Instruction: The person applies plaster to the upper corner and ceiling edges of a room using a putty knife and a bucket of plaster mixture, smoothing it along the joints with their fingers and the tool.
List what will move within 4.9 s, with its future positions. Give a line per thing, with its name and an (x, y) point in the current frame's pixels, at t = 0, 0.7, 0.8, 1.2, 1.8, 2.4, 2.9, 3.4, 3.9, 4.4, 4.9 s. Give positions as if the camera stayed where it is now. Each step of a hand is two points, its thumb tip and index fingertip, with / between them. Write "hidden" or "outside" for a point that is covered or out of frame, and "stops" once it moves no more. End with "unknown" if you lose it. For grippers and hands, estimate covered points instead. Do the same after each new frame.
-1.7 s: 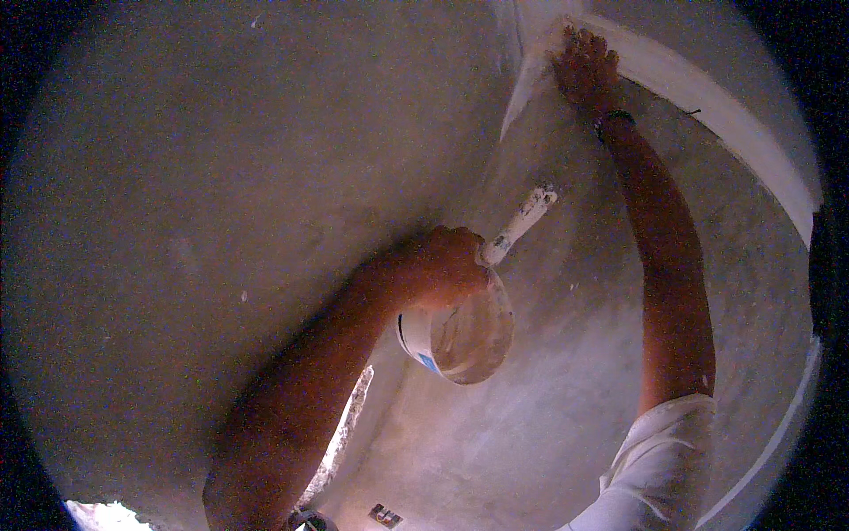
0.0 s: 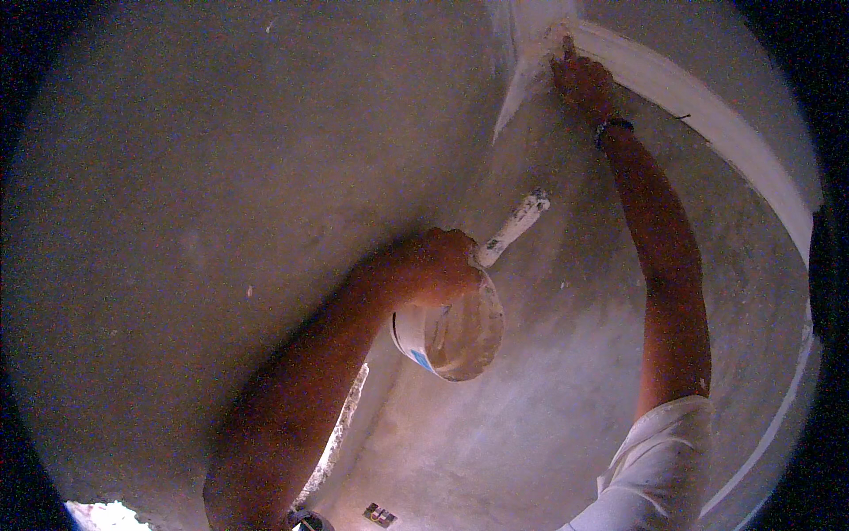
right hand: (550, 61)/(563, 39) (538, 60)/(550, 42) (543, 62)/(555, 40) (551, 51)/(565, 25) (537, 57)/(552, 37) (545, 69)/(553, 45) (535, 59)/(543, 33) (540, 59)/(552, 29) (538, 68)/(550, 42) (533, 60)/(546, 38) (536, 66)/(542, 61)

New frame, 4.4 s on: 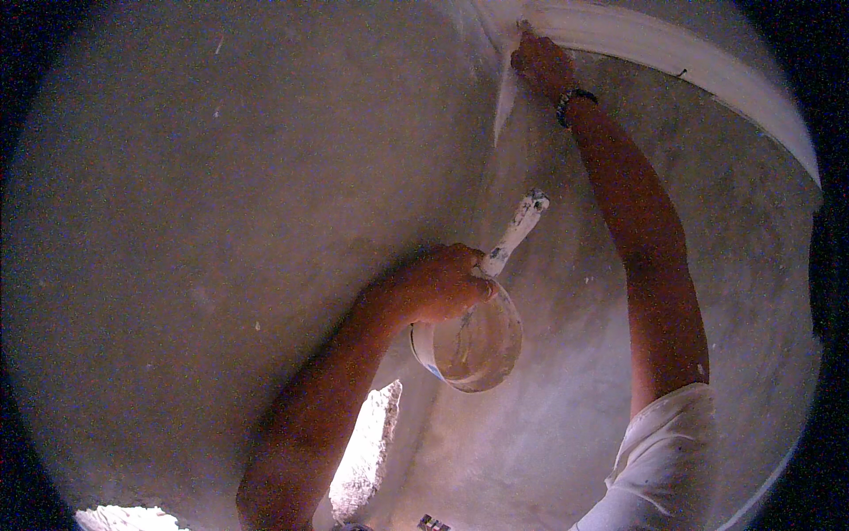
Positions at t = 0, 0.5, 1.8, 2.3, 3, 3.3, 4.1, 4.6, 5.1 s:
right hand: (517, 52)/(524, 27) (520, 58)/(525, 51) (512, 71)/(511, 53) (521, 66)/(526, 46) (543, 70)/(535, 47) (530, 70)/(518, 48) (537, 60)/(529, 44) (592, 61)/(569, 44) (594, 50)/(585, 20)

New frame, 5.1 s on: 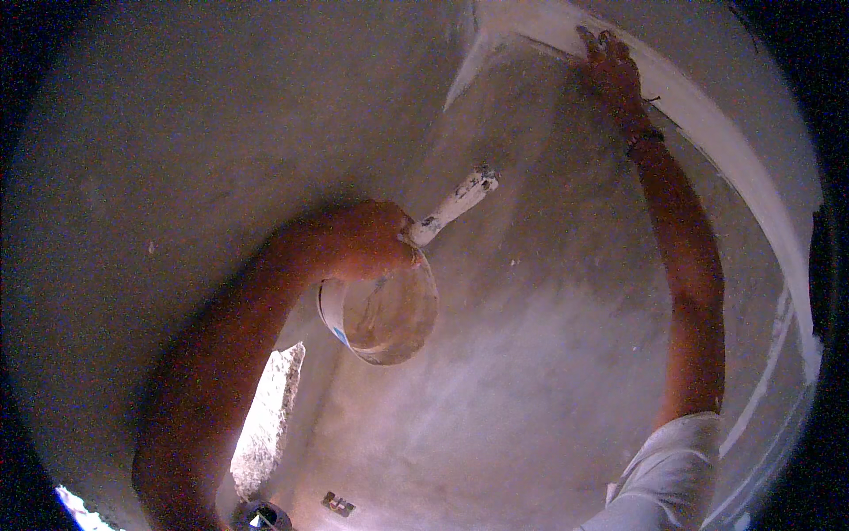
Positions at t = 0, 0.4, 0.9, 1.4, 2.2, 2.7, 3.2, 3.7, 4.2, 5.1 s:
plaster-covered putty knife: (455, 206) (455, 202) (463, 192) (461, 197) (469, 237) (462, 202) (447, 195) (454, 202) (464, 206) (457, 212)
left hand: (412, 260)/(394, 252) (412, 258)/(393, 255) (413, 247)/(398, 238) (411, 251)/(397, 238) (413, 270)/(400, 253) (423, 254)/(407, 243) (417, 251)/(400, 236) (418, 258)/(402, 249) (429, 257)/(412, 248) (417, 263)/(397, 259)
right hand: (578, 56)/(580, 27) (567, 41)/(588, 16) (585, 177)/(587, 124) (435, 355)/(396, 306) (388, 373)/(357, 347) (432, 357)/(388, 328) (558, 246)/(525, 194) (544, 65)/(538, 40) (557, 60)/(555, 40) (591, 72)/(573, 50)

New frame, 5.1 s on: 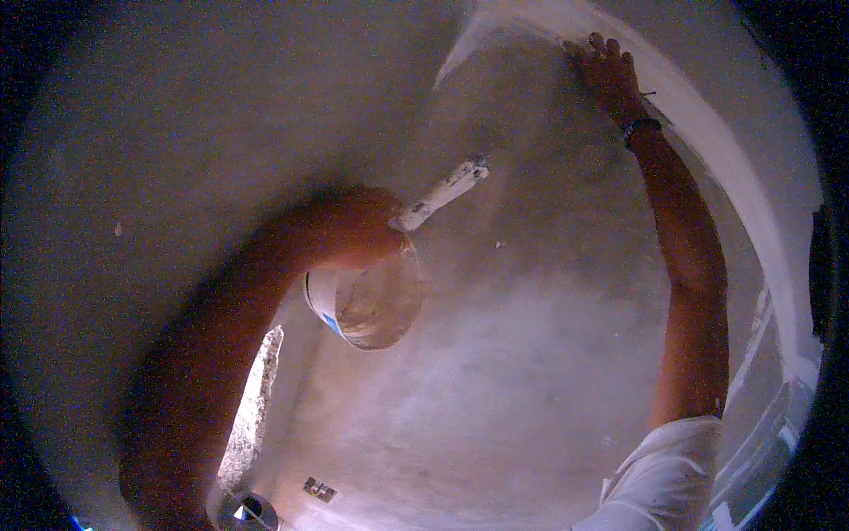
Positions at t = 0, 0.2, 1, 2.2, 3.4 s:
right hand: (588, 63)/(571, 39) (617, 84)/(597, 58) (578, 51)/(570, 30) (586, 57)/(581, 38) (642, 84)/(646, 56)

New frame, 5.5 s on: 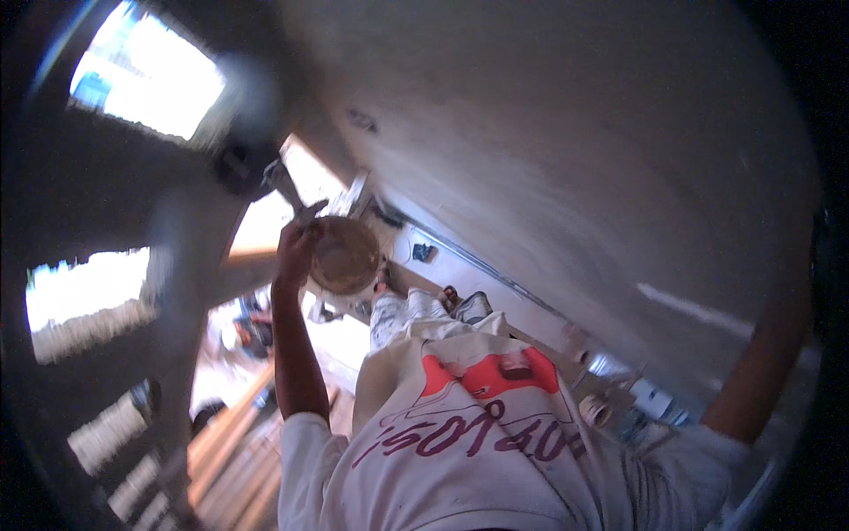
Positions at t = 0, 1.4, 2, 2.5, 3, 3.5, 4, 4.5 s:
small white plaster tub: (342, 255) (626, 242) (679, 361) (708, 358) (712, 369) (703, 367) (681, 387) (684, 393)
plaster-covered putty knife: (288, 189) (676, 207) (708, 351) (737, 348) (736, 351) (728, 340) (703, 360) (702, 370)
left hand: (320, 225)/(326, 206) (649, 244)/(649, 228) (694, 371)/(691, 346) (718, 359)/(719, 350) (721, 371)/(718, 348) (712, 362)/(708, 341) (690, 381)/(686, 362) (691, 383)/(687, 375)

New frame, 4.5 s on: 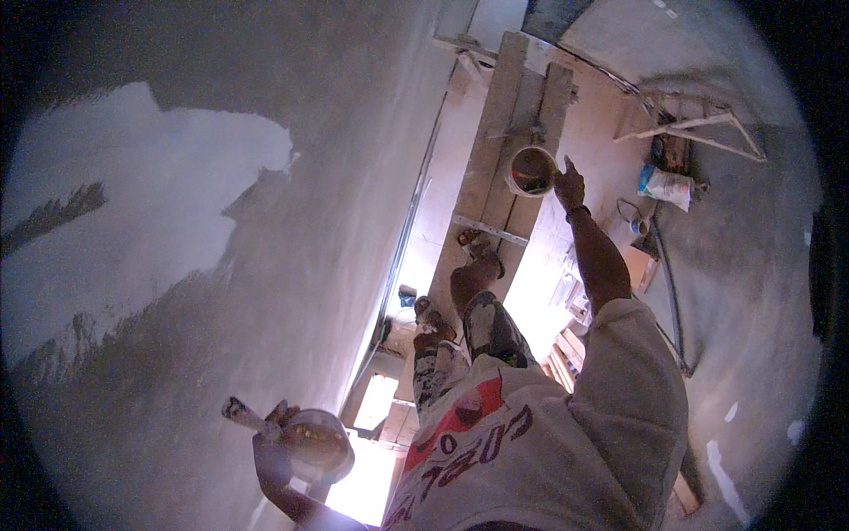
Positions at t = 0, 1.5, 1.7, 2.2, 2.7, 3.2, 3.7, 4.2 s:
small white plaster tub: (316, 447) hidden hidden (273, 465) (277, 477) (261, 514) (246, 513) (247, 502)
plaster-covered putty knife: (249, 418) (224, 385) (220, 397) (184, 443) (200, 460) (197, 500) (187, 501) (187, 501)
left hand: (289, 425)/(288, 408) (258, 406)/(261, 399) (254, 419)/(253, 408) (231, 460)/(215, 447) (239, 473)/(229, 465) (233, 513)/(231, 502) (219, 513)/(214, 500) (220, 509)/(212, 492)
right hand: (554, 171)/(566, 157) (276, 448)/(288, 445) (271, 440)/(288, 437) (291, 486)/(267, 458) (284, 480)/(285, 468) outside/(241, 527) unknown

